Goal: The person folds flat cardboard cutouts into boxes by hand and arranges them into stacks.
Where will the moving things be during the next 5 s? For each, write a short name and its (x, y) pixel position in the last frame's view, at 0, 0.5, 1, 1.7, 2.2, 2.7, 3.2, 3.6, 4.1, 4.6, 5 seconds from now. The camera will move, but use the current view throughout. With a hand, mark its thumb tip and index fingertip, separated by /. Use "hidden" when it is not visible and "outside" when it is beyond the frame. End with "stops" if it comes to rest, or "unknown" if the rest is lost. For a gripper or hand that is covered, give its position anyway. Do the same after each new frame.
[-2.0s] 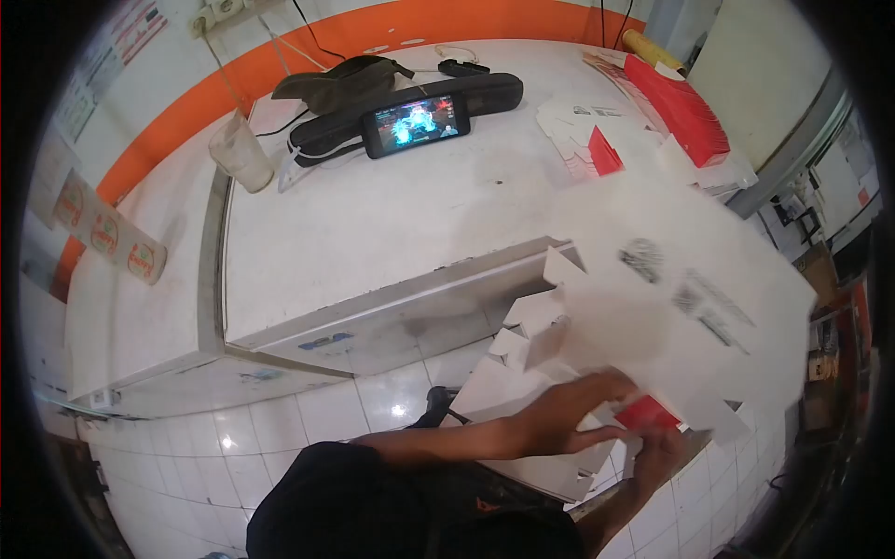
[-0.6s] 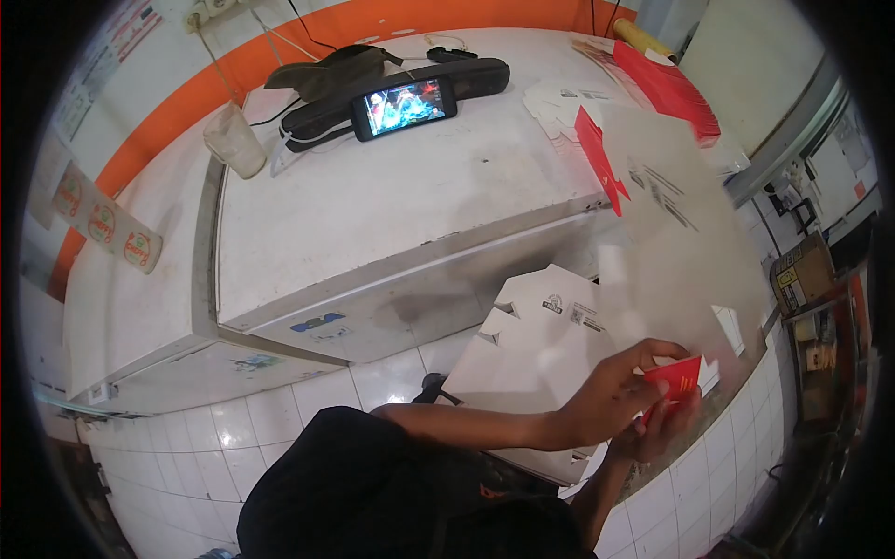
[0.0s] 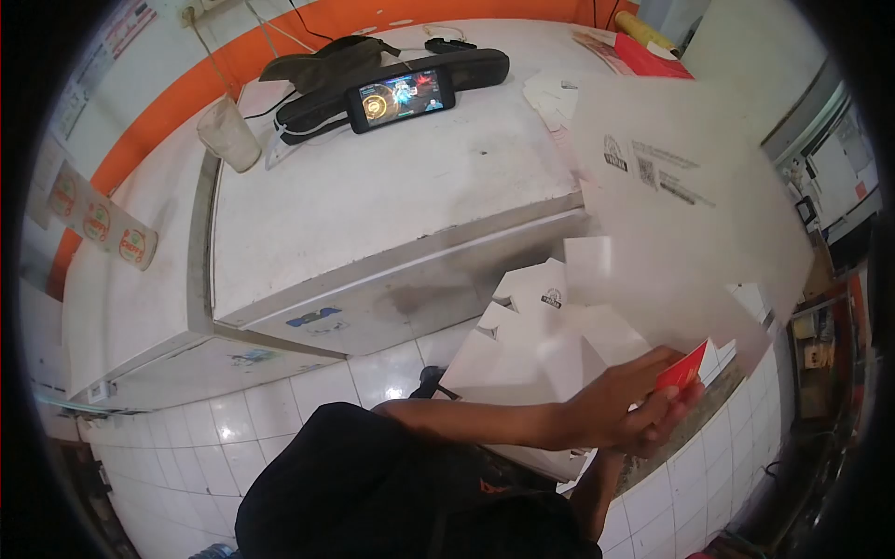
red and white cardboard box cutout: (671, 273) (593, 312) (572, 353) (563, 358) (598, 346) (660, 93) (613, 114) stops
red and white cardboard box cutout: (517, 363) (517, 363) (517, 363) (517, 363) (517, 363) (517, 363) (517, 363) (517, 363) (545, 359) (568, 355) (612, 333)
left hand: (675, 396)/(687, 365) (654, 425)/(669, 406) (558, 436)/(569, 432) (584, 413)/(588, 409) (568, 446)/(593, 436) (502, 371)/(507, 356) (483, 343)/(488, 330) (489, 344)/(489, 316) (499, 356)/(481, 314) (497, 355)/(484, 313) (517, 333)/(511, 318)
right hand: (685, 418)/(704, 384) (667, 415)/(681, 377) (678, 379)/(657, 366) (603, 431)/(616, 429) (661, 439)/(662, 434) (664, 162)/(661, 147) (629, 113)/(658, 139) (702, 128)/(697, 119) (588, 437)/(613, 425) (638, 425)/(642, 425) (610, 420)/(622, 416)

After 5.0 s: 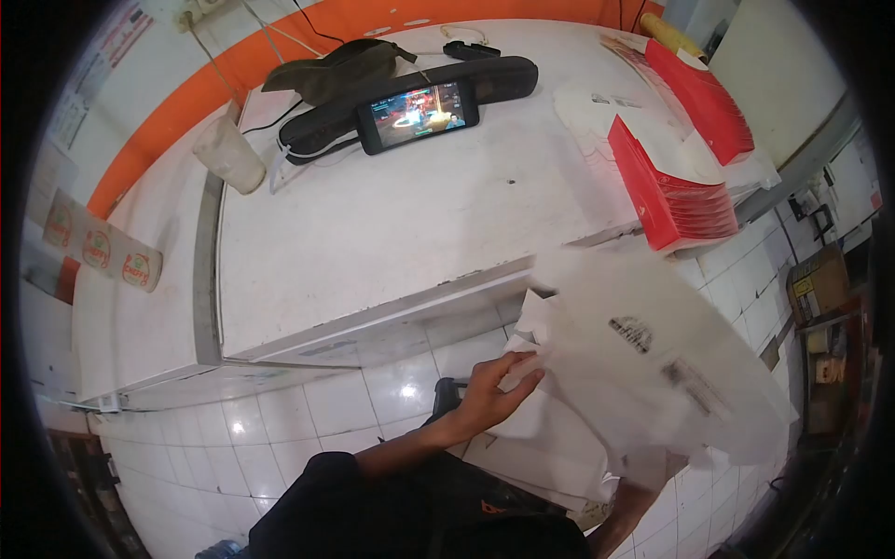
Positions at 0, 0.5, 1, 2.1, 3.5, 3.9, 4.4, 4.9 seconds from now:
red and white cardboard box cutout: (636, 384) (650, 402) (651, 399) (723, 296) (734, 328) (768, 328) (725, 344) (591, 396)
left hand: (540, 381)/(535, 364) (539, 401)/(553, 392) (555, 432)/(575, 418) (694, 389)/(702, 368) (740, 447)/(747, 419) (740, 456)/(741, 438) (670, 527)/(713, 483) (579, 450)/(582, 444)
right hand: (624, 457)/(636, 453) (655, 453)/(644, 461) (655, 449)/(643, 460) (708, 460)/(722, 436) (701, 473)/(732, 450) (716, 467)/(742, 439) (748, 475)/(773, 436) (689, 412)/(690, 393)

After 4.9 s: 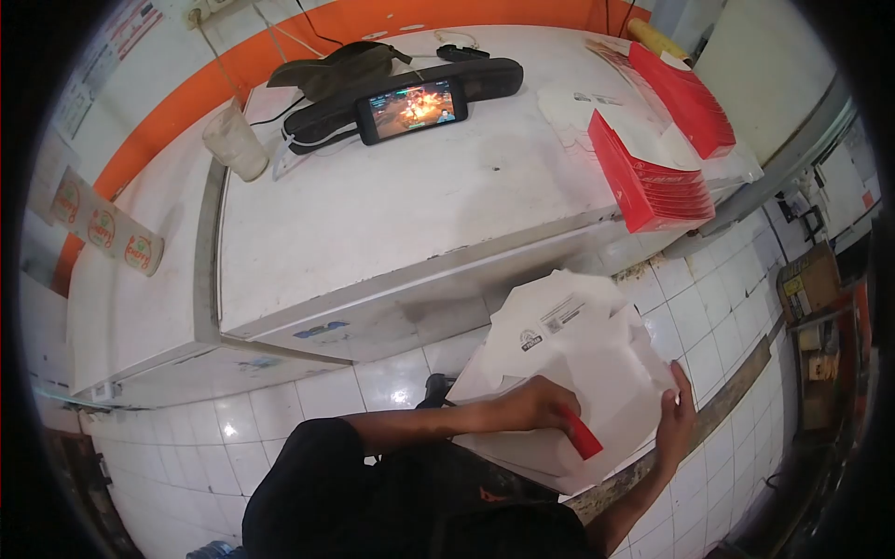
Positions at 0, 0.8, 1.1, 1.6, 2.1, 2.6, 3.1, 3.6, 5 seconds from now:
red and white cardboard box cutout: (576, 370) (568, 372) (702, 347) (652, 86) (613, 111) (622, 127) stops
red and white cardboard box cutout: (546, 372) (546, 372) (546, 372) (546, 372) (546, 372) (546, 372) (580, 378) (592, 364) (679, 310)
left hand: (566, 426)/(570, 420) (586, 441)/(591, 438) (559, 474)/(587, 471) (506, 368)/(510, 363) (483, 342)/(487, 331) (492, 356)/(481, 321) (512, 368)/(495, 321) (500, 359)/(478, 312) (624, 393)/(627, 359)
right hand: (675, 386)/(675, 369) (597, 456)/(617, 439) (714, 445)/(713, 439) (673, 168)/(666, 156) (650, 122)/(675, 150) (682, 352)/(695, 345) (641, 445)/(648, 443) (668, 437)/(664, 438) (665, 405)/(658, 400)

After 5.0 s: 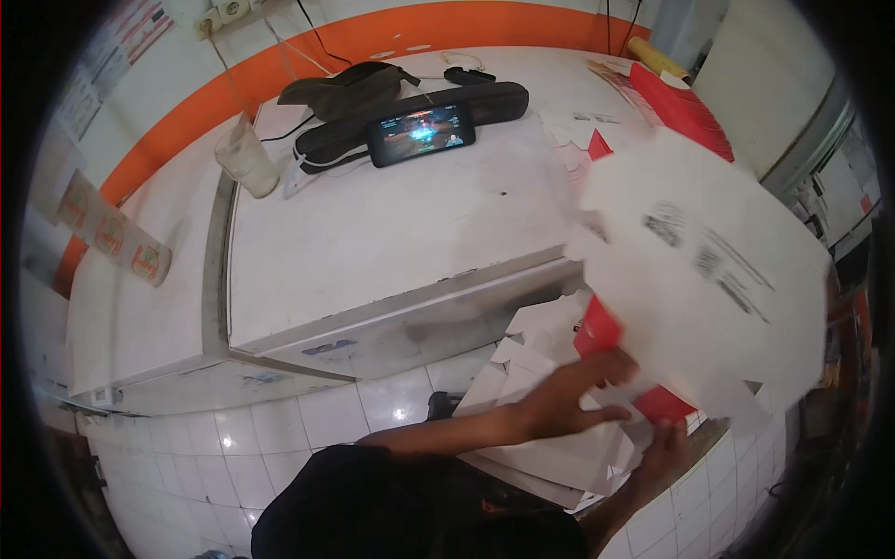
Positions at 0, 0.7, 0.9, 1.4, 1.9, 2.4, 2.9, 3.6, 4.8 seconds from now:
red and white cardboard box cutout: (678, 328) (664, 314) (695, 307) (641, 328) (576, 390) (564, 391) (572, 392) (647, 107) (625, 149)
red and white cardboard box cutout: (538, 391) (538, 391) (538, 391) (538, 391) (538, 391) (538, 391) (538, 391) (538, 391) (575, 399)
left hand: (627, 408)/(629, 375) (672, 423)/(692, 384) (677, 429)/(694, 401) (645, 439)/(659, 418) (565, 444)/(573, 439) (584, 441)/(587, 437) (581, 481)/(597, 479) (529, 436)/(540, 426) (510, 400)/(494, 359)
right hand: (667, 418)/(660, 414) (658, 488)/(683, 450) (651, 473)/(682, 440) (663, 419)/(694, 401) (661, 413)/(667, 389) (613, 458)/(627, 457) (610, 495)/(627, 476) (669, 164)/(662, 158) (608, 477)/(633, 464)

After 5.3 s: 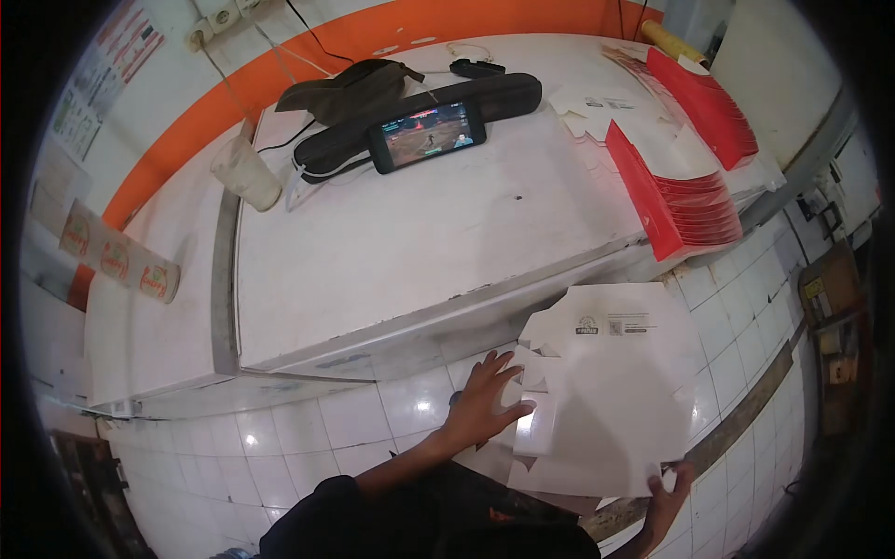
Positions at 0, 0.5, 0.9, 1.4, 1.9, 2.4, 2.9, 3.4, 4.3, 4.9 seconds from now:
red and white cardboard box cutout: (604, 391) (606, 402) (650, 357) (651, 390) (704, 362) (684, 306) (710, 355) (706, 365) (591, 407) (592, 400)
left hand: (526, 411)/(520, 372) (529, 407)/(524, 368) (554, 378)/(564, 358) (570, 432)/(575, 424) (649, 446)/(659, 436) (667, 404)/(669, 381) (699, 477)/(714, 452) (694, 472)/(715, 439) (593, 440)/(595, 434) (611, 464)/(616, 460)
right hand: (651, 483)/(672, 468) (667, 452)/(684, 428) (661, 451)/(667, 439) (642, 471)/(647, 454) (667, 453)/(658, 436) (662, 493)/(681, 470) (674, 519)/(701, 492) (697, 475)/(728, 445) (662, 474)/(677, 451) (625, 473)/(641, 465)

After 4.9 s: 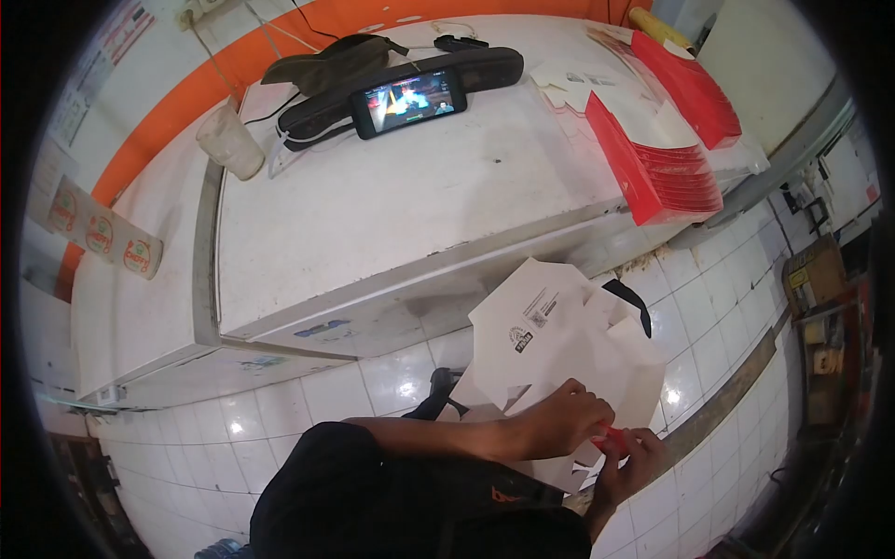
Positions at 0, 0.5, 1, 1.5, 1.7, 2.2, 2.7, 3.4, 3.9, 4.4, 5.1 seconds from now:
red and white cardboard box cutout: (573, 363) (814, 300) (627, 98) (621, 106) stops
red and white cardboard box cutout: (532, 376) (532, 376) (532, 376) (532, 376) (532, 376) (532, 376) (552, 349) (635, 363) (681, 319) (683, 332) (712, 313)
left hand: (596, 430)/(601, 426) (565, 418)/(581, 400) (497, 387)/(500, 377) (492, 367)/(498, 345) (495, 363)/(483, 318) (510, 373)/(497, 333) (498, 370)/(484, 331) (540, 389)/(557, 372) (573, 349)/(563, 300) (621, 423)/(647, 405) (654, 395)/(666, 365)
right hand: (609, 441)/(627, 433) (783, 420)/(801, 412) (663, 140)/(664, 139) (652, 109)/(654, 117) (712, 271)/(708, 274) (608, 438)/(631, 430) (633, 426)/(634, 430) (626, 423)/(628, 416) (667, 401)/(659, 399) (648, 427)/(633, 412) (641, 450)/(673, 424)

